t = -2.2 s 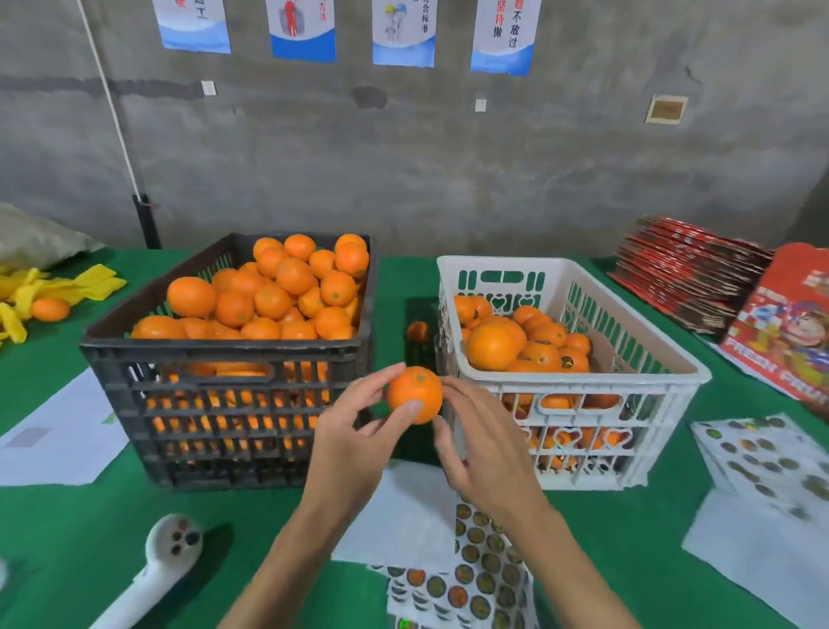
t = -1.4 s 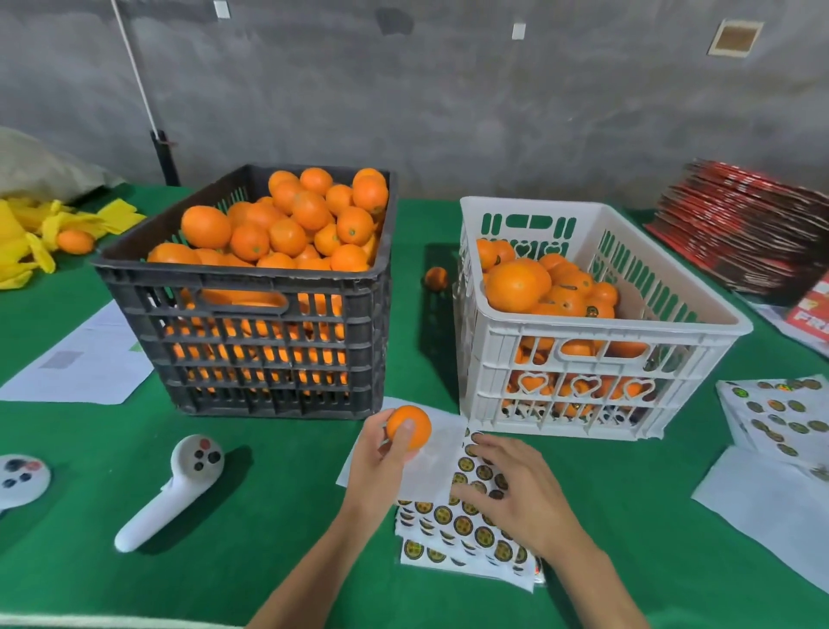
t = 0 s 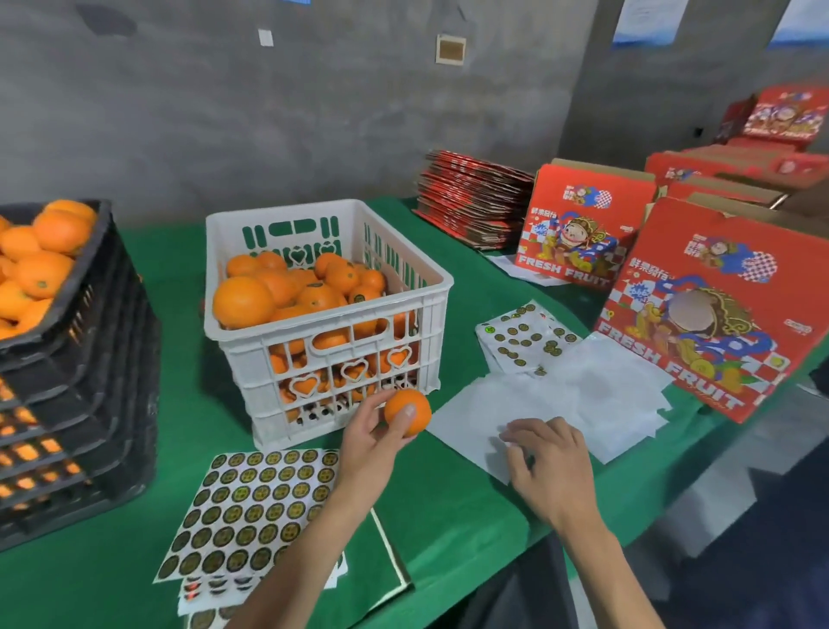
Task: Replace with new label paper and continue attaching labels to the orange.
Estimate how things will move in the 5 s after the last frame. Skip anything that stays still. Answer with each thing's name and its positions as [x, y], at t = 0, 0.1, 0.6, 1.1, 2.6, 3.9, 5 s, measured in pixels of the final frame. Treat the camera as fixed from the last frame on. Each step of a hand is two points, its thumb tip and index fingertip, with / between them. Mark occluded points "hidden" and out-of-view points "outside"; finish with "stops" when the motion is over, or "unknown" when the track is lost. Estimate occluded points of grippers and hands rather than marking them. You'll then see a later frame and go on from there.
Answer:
blank white backing sheet: [499, 421] [498, 416] [469, 431] stops
sheet of round labels: [253, 512] [253, 512] [253, 512] [205, 551] [196, 553] [142, 573] outside
orange: [407, 411] [389, 414] [221, 470] [182, 500] [161, 514] [193, 501] hidden
left hand: [410, 413]/[400, 393] [391, 417]/[381, 396] [228, 464]/[214, 447] [187, 488]/[174, 484] [153, 507]/[156, 496] [180, 497]/[185, 479] outside
right hand: [517, 442]/[504, 442] [489, 438]/[473, 438] [283, 494]/[278, 486] [216, 566]/[224, 515] [251, 526]/[247, 494] [242, 491]/[241, 497] [256, 266]/[256, 244]

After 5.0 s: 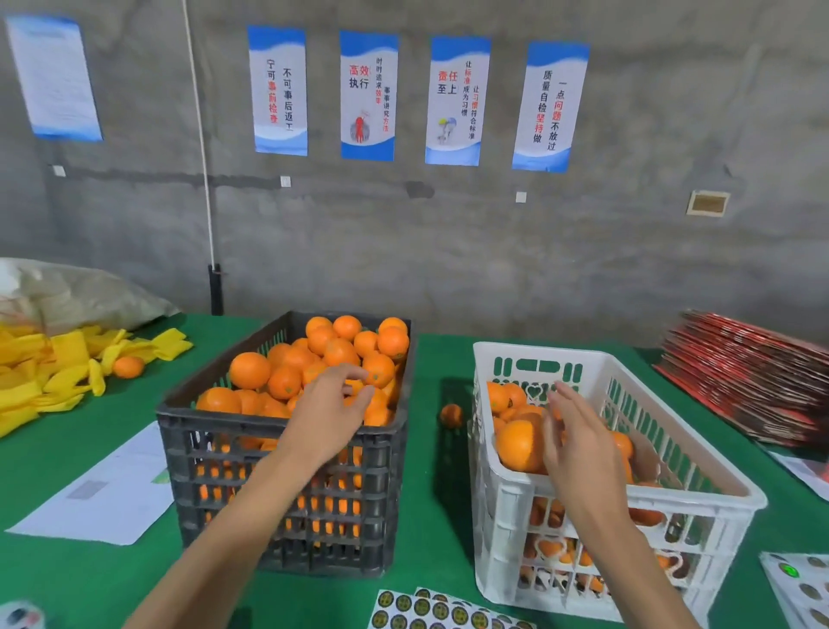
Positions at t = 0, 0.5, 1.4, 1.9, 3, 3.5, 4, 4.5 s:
sheet of round labels: [417, 615] [417, 615] [417, 615] outside outside outside hidden hidden
orange: hidden hidden [425, 522] [424, 613] [426, 541] [505, 397] stops
orange: [377, 370] [377, 370] [377, 370] [377, 370] [377, 370] [377, 370] [381, 366] [400, 344]
left hand: [373, 388]/[369, 374] [345, 370]/[355, 335] [448, 565]/[439, 502] outside/[423, 580] [446, 564]/[424, 513] [470, 379]/[450, 357] [390, 379]/[385, 349] [412, 359]/[404, 322]
right hand: [548, 419]/[548, 398] [487, 419]/[488, 406] [453, 581]/[456, 542] outside/[474, 616] [452, 540]/[446, 531] [508, 410]/[520, 386] [508, 421]/[506, 406] [490, 412]/[488, 400]

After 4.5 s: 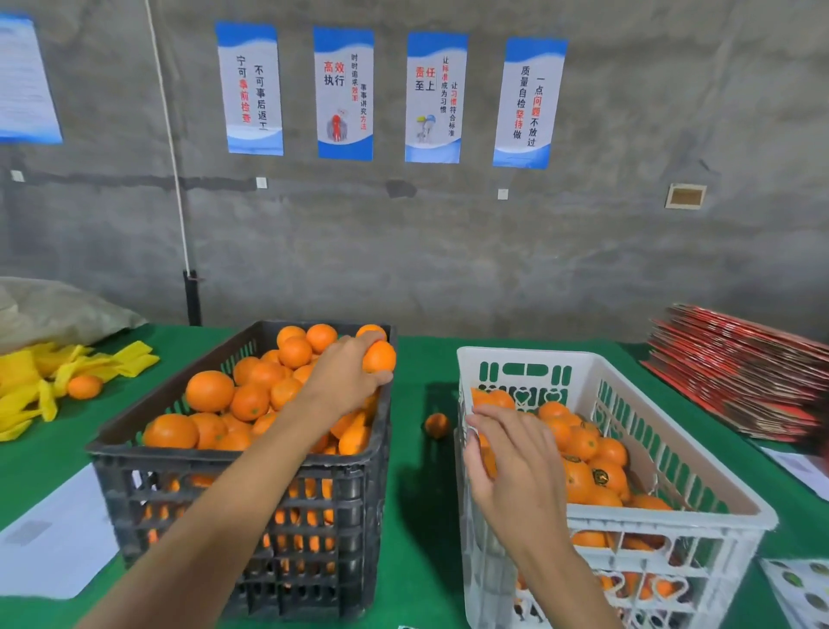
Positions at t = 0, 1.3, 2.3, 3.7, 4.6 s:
orange: [376, 359] outside [420, 598] [508, 402] [533, 416]
orange: [369, 354] [369, 354] [369, 354] [373, 349] [419, 598]
left hand: [389, 375]/[379, 334] outside/[408, 603] [427, 615]/[405, 569] [381, 364]/[373, 328] [442, 622]/[409, 552]
right hand: [475, 436]/[472, 421] outside [442, 592]/[436, 584] [492, 382]/[481, 388] [442, 612]/[442, 604]

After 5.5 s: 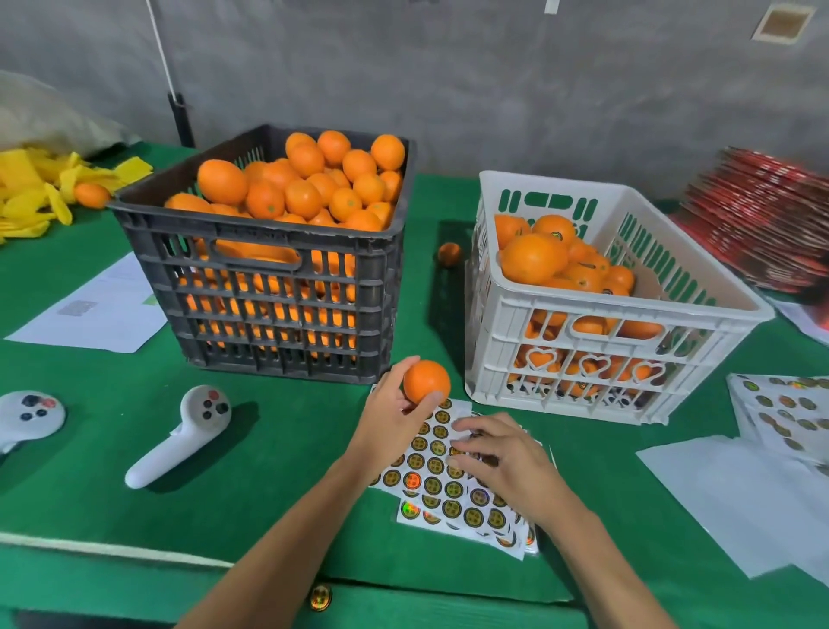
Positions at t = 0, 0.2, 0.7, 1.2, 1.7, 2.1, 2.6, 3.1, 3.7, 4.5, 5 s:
sheet of round labels: [427, 457] [429, 456] [426, 462] [422, 439] [422, 439] [422, 439] [422, 439] [422, 439] [422, 439] [426, 456] [417, 398]
orange: [426, 383] [426, 384] [429, 387] [426, 384] [444, 258] [491, 210] [580, 238] [648, 286] stops
orange: hidden hidden hidden hidden hidden hidden hidden [324, 177] [458, 277] [418, 373] [426, 374]
left hand: [442, 392]/[422, 356] [442, 395]/[421, 358] [447, 401]/[431, 363] [443, 396]/[422, 355] [454, 256]/[431, 222] [513, 177]/[482, 164] [365, 191]/[353, 159] [333, 189]/[330, 169] [458, 277]/[449, 247] [420, 370]/[411, 358] [430, 375]/[417, 355]
right hand: [451, 461]/[448, 444] [448, 467]/[447, 444] [449, 455]/[448, 452] [474, 372]/[465, 376] [471, 244]/[463, 219] [484, 210]/[530, 153] [513, 171]/[534, 153] [430, 182]/[438, 162] [445, 306]/[493, 250] [440, 464]/[437, 440] [471, 390]/[465, 391]

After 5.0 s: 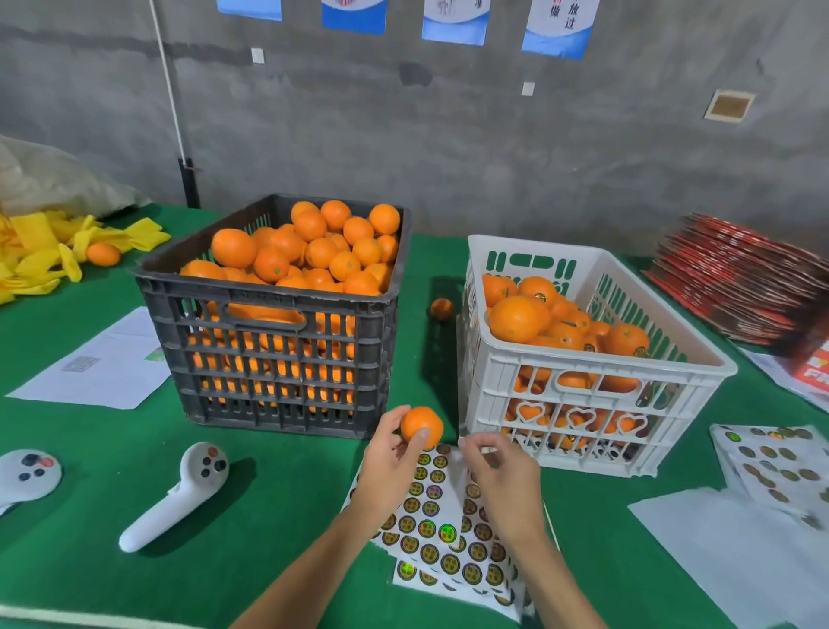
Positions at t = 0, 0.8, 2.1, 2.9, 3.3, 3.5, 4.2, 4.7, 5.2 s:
orange: [421, 428] [450, 300] hidden hidden hidden hidden hidden hidden hidden
orange: hidden hidden hidden [439, 346] [426, 430] [426, 413] stops
left hand: [426, 429]/[412, 409] [440, 297]/[443, 286] [354, 325]/[335, 321] [462, 371]/[433, 318] [445, 435]/[419, 403] [444, 420]/[416, 392] [445, 419]/[417, 388] [437, 418]/[409, 391] [439, 419]/[409, 393]
right hand: [465, 444]/[459, 445] [437, 325]/[466, 267] [435, 301]/[430, 289] [424, 366]/[455, 316] [448, 469]/[442, 443] [439, 507]/[439, 483] [445, 505]/[441, 489] [445, 507]/[440, 484] [444, 505]/[444, 490]

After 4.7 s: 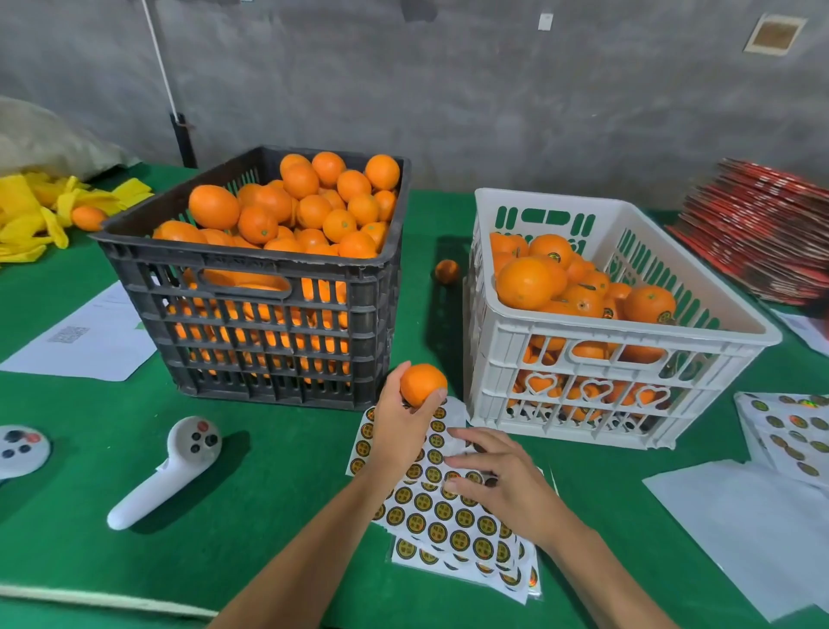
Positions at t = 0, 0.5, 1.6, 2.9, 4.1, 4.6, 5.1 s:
sheet of round labels: [425, 477] [425, 476] [417, 436] [417, 436] [429, 470] [429, 461] [424, 459]
orange: [422, 385] [423, 386] [438, 292] hidden hidden hidden hidden
orange: hidden hidden hidden [364, 219] [399, 423] [401, 427] [400, 430]
round dark label sticker: hidden [454, 474] [459, 296] hidden hidden hidden hidden
left hand: [439, 389]/[410, 361] [442, 391]/[409, 363] [428, 293]/[429, 269] [385, 228]/[372, 199] [405, 404]/[401, 417] [407, 412]/[405, 423] [407, 416]/[406, 423]
right hand: [447, 483]/[442, 458] [445, 481]/[446, 466] [452, 294]/[464, 253] [488, 255]/[471, 233] [433, 481]/[437, 439] [445, 448]/[437, 447] [437, 455]/[433, 447]

